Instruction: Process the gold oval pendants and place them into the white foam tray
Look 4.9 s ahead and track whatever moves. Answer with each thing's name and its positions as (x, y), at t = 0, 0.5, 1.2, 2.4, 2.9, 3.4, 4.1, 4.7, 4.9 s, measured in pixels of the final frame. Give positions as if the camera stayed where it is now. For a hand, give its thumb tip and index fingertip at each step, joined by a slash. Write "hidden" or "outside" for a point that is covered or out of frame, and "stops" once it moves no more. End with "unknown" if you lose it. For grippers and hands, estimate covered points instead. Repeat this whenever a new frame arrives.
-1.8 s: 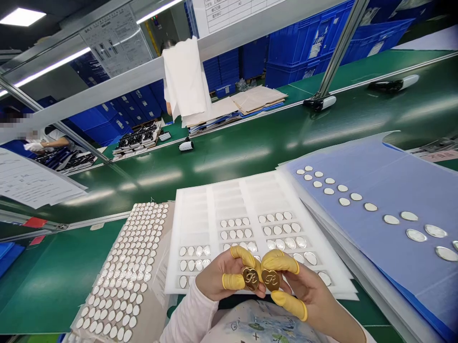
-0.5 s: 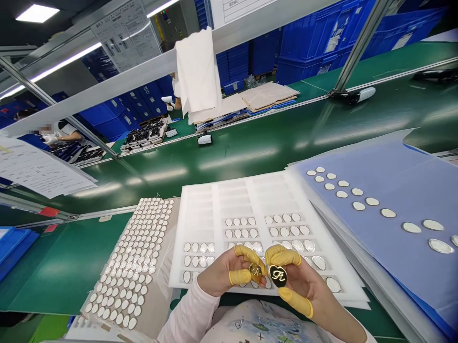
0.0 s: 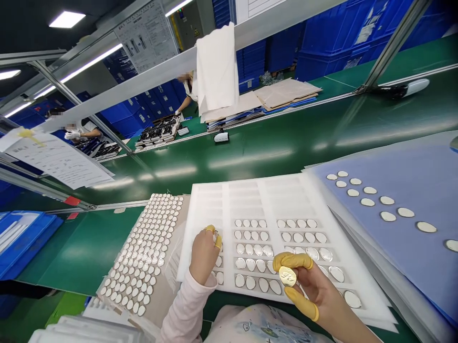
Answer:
gold oval pendant: (288, 276) (284, 278) (278, 280) (212, 232) stops
left hand: (215, 237)/(216, 233) (215, 234)/(218, 239) (274, 268)/(269, 289) (204, 237)/(211, 238) (201, 239)/(210, 231) (329, 242)/(332, 248) outside outside outside
right hand: (287, 280)/(283, 270) (283, 283)/(277, 272) (276, 285)/(274, 273) (288, 270)/(279, 261) (312, 276)/(299, 273) outside outside outside outside

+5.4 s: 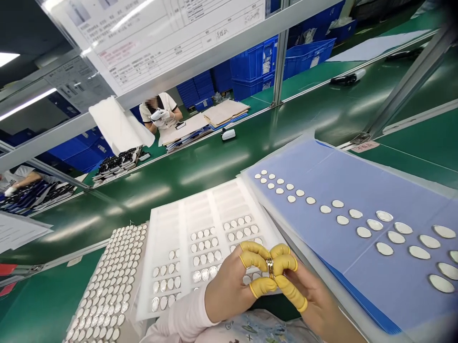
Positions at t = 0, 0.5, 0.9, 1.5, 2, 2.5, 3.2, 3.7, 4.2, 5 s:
gold oval pendant: (268, 268) (226, 269) (214, 272) (221, 270) (225, 269) (222, 271) (222, 267) (222, 264) (219, 277) (196, 287)
gold oval pendant: (272, 268) (249, 271) (242, 275) (241, 272) (240, 271) (238, 274) (235, 270) (234, 267) (234, 279) (234, 285)
left hand: (276, 285)/(269, 271) (249, 291)/(231, 240) (240, 286)/(221, 246) (230, 270)/(237, 262) (231, 261)/(229, 277) (234, 272)/(233, 274) (234, 268)/(236, 267) (235, 273)/(239, 261) (235, 288)/(239, 272) (208, 303)/(221, 277)
right hand: (280, 273)/(276, 282) (256, 273)/(253, 285) (249, 270)/(243, 270) (235, 273)/(239, 272) (240, 274)/(231, 264) (240, 272)/(225, 265) (236, 274)/(224, 257) (239, 267)/(228, 261) (238, 282)/(230, 277) (240, 296)/(239, 281)

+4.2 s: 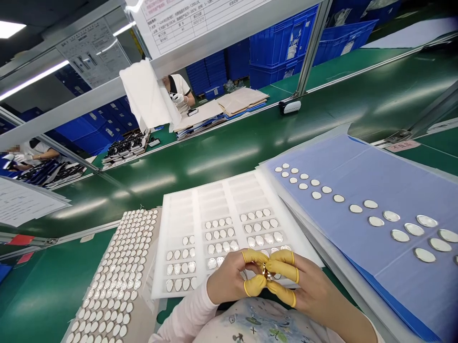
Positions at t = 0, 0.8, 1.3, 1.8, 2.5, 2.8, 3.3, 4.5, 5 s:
gold oval pendant: (264, 272) (249, 278) (239, 275) (216, 247) (195, 244) (188, 243) (178, 242) stops
gold oval pendant: (267, 272) (268, 282) hidden hidden (241, 262) (244, 263) (251, 262) (247, 260) (170, 245)
left hand: (268, 282)/(268, 266) (241, 295)/(250, 270) (236, 294)/(239, 265) (216, 254)/(217, 241) (170, 247)/(176, 245) (175, 240)/(183, 241) (253, 269)/(255, 272) (247, 260)/(246, 266) (172, 248)/(177, 246)
right hand: (270, 276)/(264, 271) (276, 292)/(280, 277) unknown

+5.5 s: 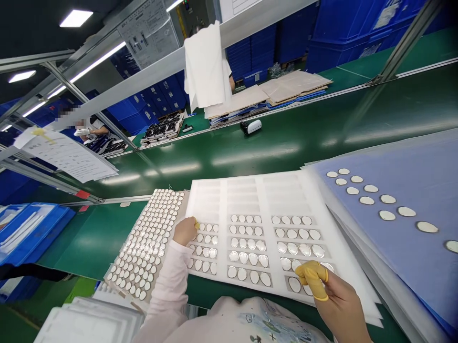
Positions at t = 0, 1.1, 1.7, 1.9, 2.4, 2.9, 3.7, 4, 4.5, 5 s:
gold oval pendant: hidden hidden hidden hidden (431, 292) (368, 279) (354, 282) (341, 283) (341, 274) (348, 281)
gold oval pendant: hidden hidden hidden hidden (452, 297) (335, 278) (328, 282) (326, 283) (318, 273) (327, 279)
left hand: (196, 226)/(194, 228) outside outside outside (401, 290)/(367, 281) (344, 295)/(332, 282) (322, 286)/(346, 279) (315, 267)/(318, 257) (324, 289)/(324, 273) (320, 291)/(331, 267)
right hand: (303, 270)/(304, 285) outside outside outside outside/(455, 309) (343, 291)/(334, 292) (328, 283)/(311, 280) (319, 284)/(315, 268) (325, 278)/(319, 255) (320, 278)/(318, 283)

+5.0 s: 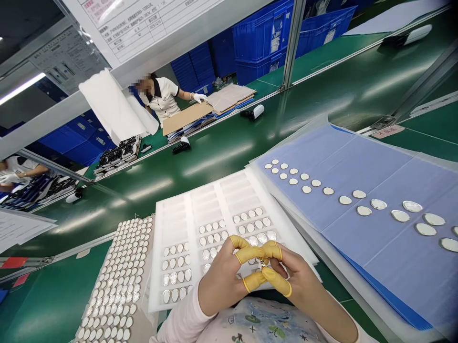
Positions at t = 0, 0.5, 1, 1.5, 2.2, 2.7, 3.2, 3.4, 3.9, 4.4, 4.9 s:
gold oval pendant: (262, 264) (257, 264) (249, 268) (227, 249) (183, 235) stops
gold oval pendant: (266, 263) (260, 265) (269, 272) (268, 269) (269, 266) (266, 264) (267, 278) (257, 272) (178, 237) stops
left hand: (263, 276)/(264, 252) (261, 272)/(252, 255) (245, 273)/(247, 260) (225, 252)/(225, 246) (177, 242)/(182, 239) (186, 235)/(192, 232) (259, 281)/(258, 279) (253, 270)/(250, 270) (171, 242)/(173, 242) (171, 245)/(177, 241) (169, 244)/(177, 239)
right hand: (259, 265)/(263, 268) (265, 274)/(253, 256) (271, 279)/(261, 262) (267, 277)/(259, 257) (269, 271)/(262, 255) (267, 275)/(260, 255) (268, 286)/(260, 268) (266, 280)/(259, 257) (277, 257)/(269, 245) (283, 255)/(273, 245) (283, 256)/(273, 246)

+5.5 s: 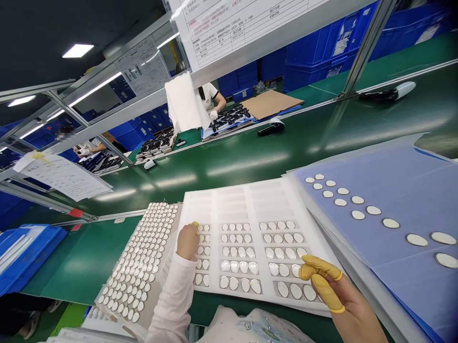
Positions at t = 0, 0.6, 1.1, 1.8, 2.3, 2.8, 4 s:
gold oval pendant: (358, 214) (358, 214) (358, 214) (358, 214) (374, 236) (406, 281) (293, 283)
gold oval pendant: hidden hidden outside outside outside outside (320, 285)
left hand: (191, 235)/(197, 228) (194, 239)/(202, 234) (189, 232)/(196, 224) (342, 222)/(353, 223) (367, 227)/(359, 218) (401, 285)/(390, 287) (289, 293)/(295, 273)
right hand: (314, 273)/(303, 260) (303, 273)/(297, 259) (306, 271)/(292, 268) outside outside outside (310, 281)/(295, 291)

